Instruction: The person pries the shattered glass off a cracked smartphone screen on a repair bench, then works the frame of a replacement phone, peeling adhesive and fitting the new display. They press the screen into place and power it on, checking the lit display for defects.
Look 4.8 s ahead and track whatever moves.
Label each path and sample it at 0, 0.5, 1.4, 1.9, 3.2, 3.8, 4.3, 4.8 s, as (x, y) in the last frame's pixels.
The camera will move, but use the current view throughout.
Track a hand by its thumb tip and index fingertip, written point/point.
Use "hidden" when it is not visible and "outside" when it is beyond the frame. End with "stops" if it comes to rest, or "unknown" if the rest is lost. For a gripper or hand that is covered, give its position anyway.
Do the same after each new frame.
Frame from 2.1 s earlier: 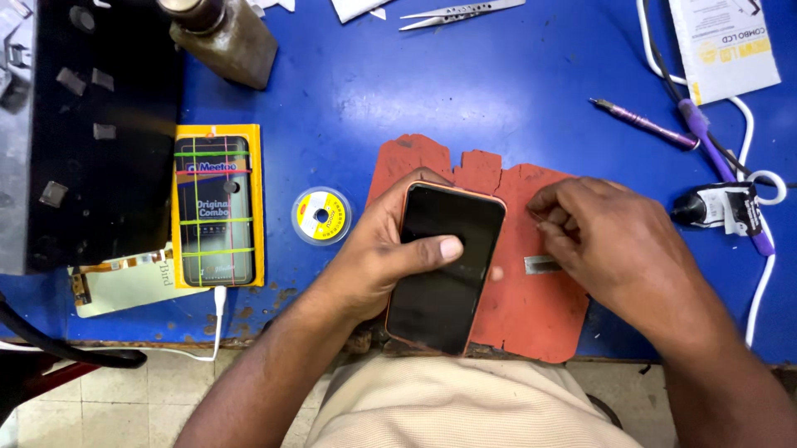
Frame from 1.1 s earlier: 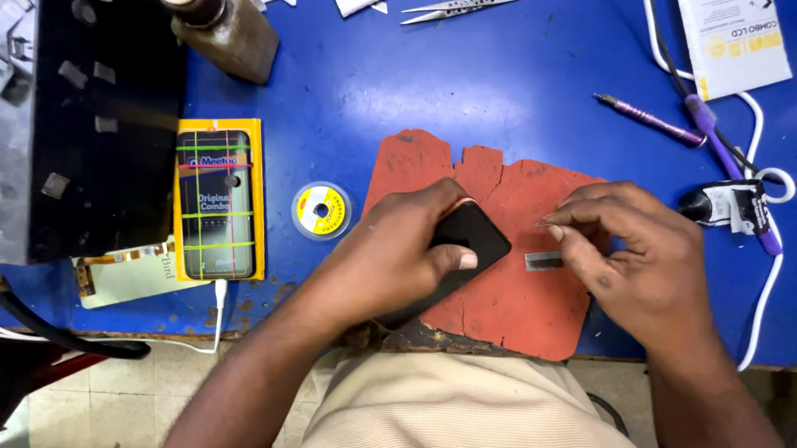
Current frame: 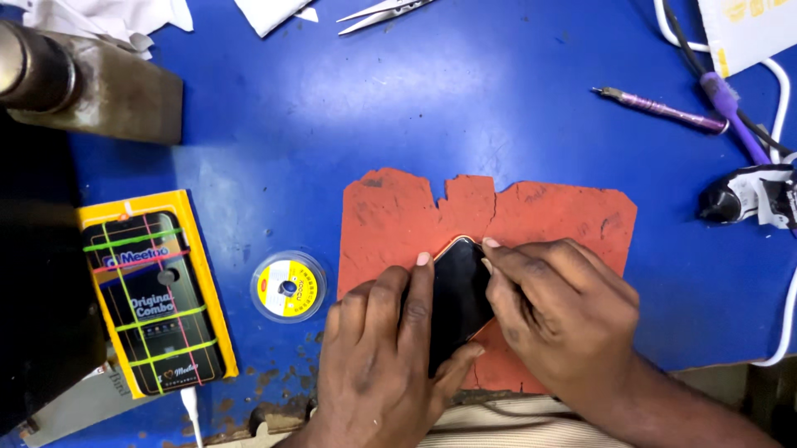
orange-framed smartphone: (442, 311) (441, 310) (442, 314) (446, 316) (510, 358) (535, 372) (515, 344) (447, 347)
small thin metal blade: (481, 250) (477, 250) (471, 248) (479, 256) (642, 393) (684, 420) (666, 365) (530, 294)
left hand: (478, 344)/(420, 263) (474, 344)/(420, 260) (477, 347)/(419, 260) (471, 352)/(424, 261) (518, 366)/(518, 330) (555, 384)/(541, 338) (515, 360)/(531, 295) (459, 394)/(432, 295)
right hand: (499, 267)/(495, 246) (486, 271)/(485, 237) (493, 266)/(483, 243) (499, 262)/(491, 239) (618, 361)/(635, 341) (649, 377)/(666, 356) (650, 321)/(672, 313) (556, 288)/(539, 272)

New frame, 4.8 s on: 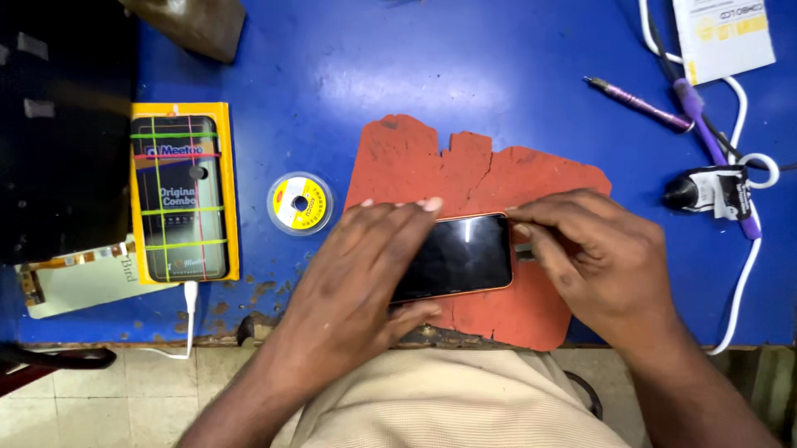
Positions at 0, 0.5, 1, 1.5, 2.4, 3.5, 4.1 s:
orange-framed smartphone: (433, 259) (419, 255) (420, 252) (427, 273) (439, 262) (445, 266) (430, 283)
small thin metal blade: (511, 220) hidden hidden hidden (526, 202) (553, 211) (553, 211)
left hand: (437, 313)/(428, 201) (399, 306)/(385, 209) (400, 303)/(395, 211) (406, 307)/(427, 278) (398, 304)/(415, 255) (401, 279)/(356, 201) (403, 323)/(346, 212)
right hand: (534, 230)/(521, 213) (489, 230)/(472, 208) (475, 226)/(456, 206) (509, 260)/(490, 238) (564, 214)/(547, 198) (491, 290)/(483, 260) (488, 347)/(483, 240)

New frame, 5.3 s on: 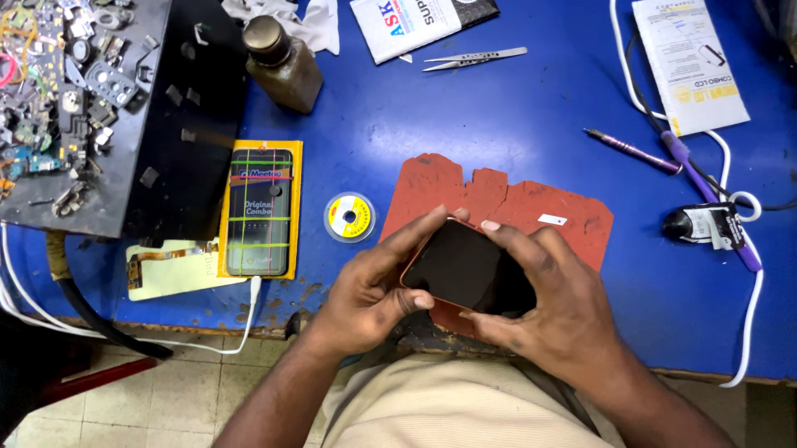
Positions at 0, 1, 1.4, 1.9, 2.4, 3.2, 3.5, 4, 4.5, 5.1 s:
orange-framed smartphone: (471, 269) (478, 251) (501, 234) (502, 238) (500, 239) (499, 239) (485, 242) (484, 240) (493, 241) (508, 241)
left hand: (436, 304)/(439, 210) (438, 272)/(446, 194) (441, 273)/(445, 195) (330, 221)/(340, 185) (268, 201)/(266, 187) (181, 257)/(186, 242) (214, 265)/(217, 236) (175, 228)/(165, 219) (134, 178)/(139, 176) (146, 147)/(133, 121)
right hand: (452, 323)/(494, 225) (470, 305)/(510, 208) (476, 288)/(523, 192) (479, 289)/(524, 195) (477, 293)/(523, 195) (474, 288)/(519, 195) (465, 293)/(505, 200) (464, 293)/(506, 197) (476, 292)/(519, 197) (485, 293)/(539, 196)

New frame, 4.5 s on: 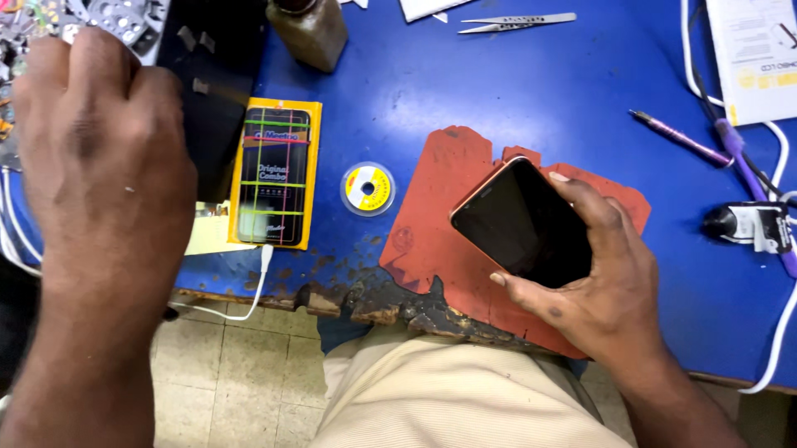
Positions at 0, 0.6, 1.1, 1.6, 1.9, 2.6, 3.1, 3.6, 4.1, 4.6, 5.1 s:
orange-framed smartphone: (524, 225) (541, 226) (507, 197) (477, 197) (482, 201) (481, 201) (487, 199) (483, 194) (486, 197) (487, 197) (495, 187)
left hand: (142, 128)/(147, 126) (155, 95)/(141, 64) (430, 224)/(451, 141) (405, 156)/(510, 136) (410, 157)/(520, 136) (407, 159)/(514, 130) (412, 160)/(519, 123) (407, 159)/(516, 128) (475, 198)/(441, 142) (476, 197)/(441, 142) (463, 190)/(434, 141)
right hand: (499, 278)/(560, 180) (510, 279)/(583, 179) (494, 285)/(550, 158) (507, 299)/(522, 201) (500, 293)/(503, 220) (505, 285)/(503, 221) (512, 274)/(507, 223) (517, 267)/(512, 221) (529, 249)/(547, 214) (537, 242)/(551, 213) (547, 240)/(560, 213)

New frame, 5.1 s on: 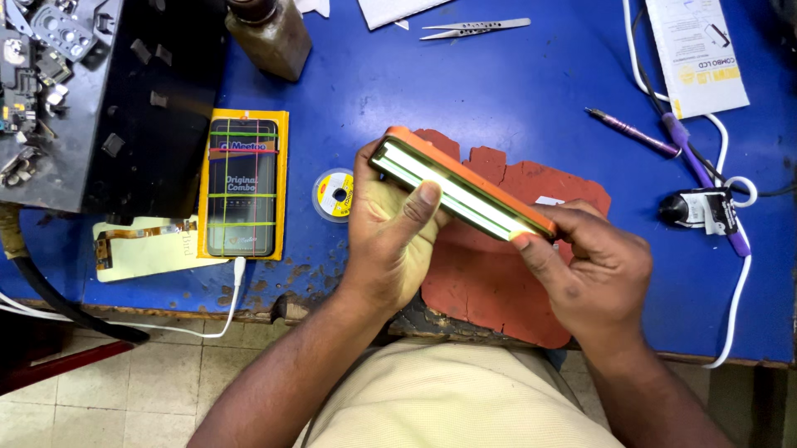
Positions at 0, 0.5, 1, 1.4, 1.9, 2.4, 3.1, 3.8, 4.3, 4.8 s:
orange-framed smartphone: (462, 187) (453, 187) (474, 115) (458, 108) (462, 123) (453, 119) (456, 123) (454, 126) (453, 122) (450, 106)
left hand: (431, 191)/(401, 145) (419, 175)/(397, 136) (380, 52)/(493, 22) (369, 32)/(477, 3) (380, 53)/(477, 28) (377, 50)/(459, 23) (380, 57)/(445, 22) (379, 62)/(435, 32) (376, 59)/(433, 22) (378, 63)/(445, 14)
right hand: (516, 235)/(525, 208) (531, 241)/(520, 198) (502, 221)/(501, 180) (471, 209)/(467, 138) (477, 220)/(472, 157) (483, 216)/(470, 155) (503, 201)/(474, 139) (514, 191)/(468, 144) (511, 191)/(469, 141) (505, 193)/(476, 148)

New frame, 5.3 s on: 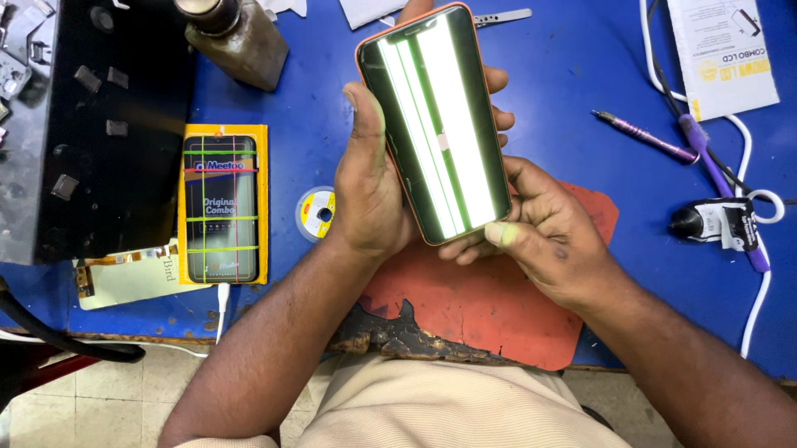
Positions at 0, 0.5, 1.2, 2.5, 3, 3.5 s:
orange-framed smartphone: (433, 126) (432, 123) (453, 137) (499, 154) (499, 131) (518, 125)
left hand: (337, 93)/(450, 48) (331, 90)/(441, 33) (426, 122)/(468, 76) (470, 150)/(440, 118) (452, 116)/(435, 83) (458, 123)/(440, 60)
right hand: (490, 218)/(469, 170) (484, 225)/(470, 170) (487, 211)/(480, 176) (531, 186)/(553, 148) (547, 174)/(561, 139) (582, 138)/(589, 103)

